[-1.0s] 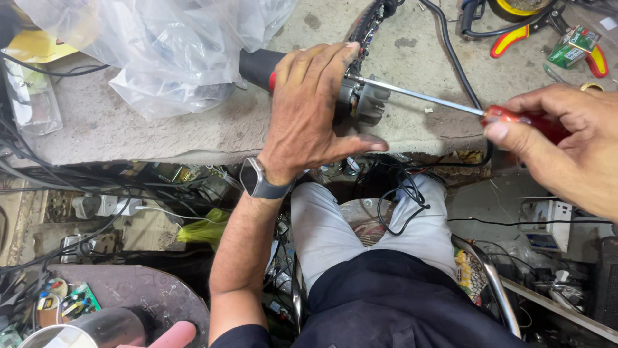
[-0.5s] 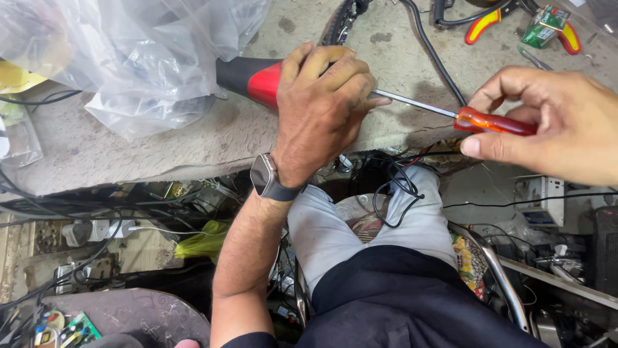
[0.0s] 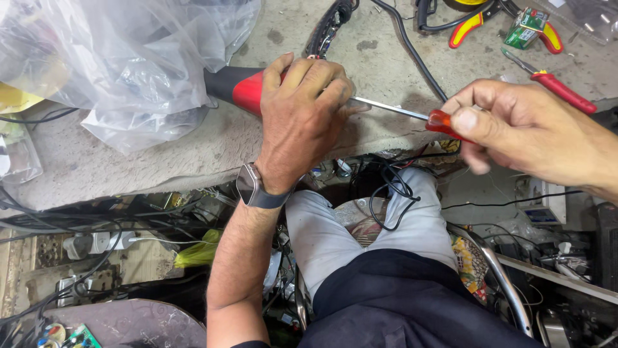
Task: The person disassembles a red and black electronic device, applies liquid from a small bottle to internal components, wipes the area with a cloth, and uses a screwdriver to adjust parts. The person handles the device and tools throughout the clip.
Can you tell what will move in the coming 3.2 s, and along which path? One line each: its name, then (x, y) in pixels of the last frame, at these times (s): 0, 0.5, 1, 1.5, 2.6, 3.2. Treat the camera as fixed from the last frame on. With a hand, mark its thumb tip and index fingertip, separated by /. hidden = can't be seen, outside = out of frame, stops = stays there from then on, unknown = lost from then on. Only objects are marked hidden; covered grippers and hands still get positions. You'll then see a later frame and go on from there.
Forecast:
red-handled screwdriver: (431, 119) (432, 114) (431, 103) (428, 101) (427, 110) (437, 106)
left hand: (353, 108)/(350, 87) (353, 97)/(347, 86) (353, 97)/(346, 87) (354, 99)/(345, 83) (355, 94)/(345, 82) (295, 51)/(287, 73)
right hand: (451, 133)/(450, 117) (444, 136)/(459, 99) (444, 131)/(477, 87) (448, 123)/(460, 98) (440, 110)/(441, 126) (466, 141)/(475, 103)

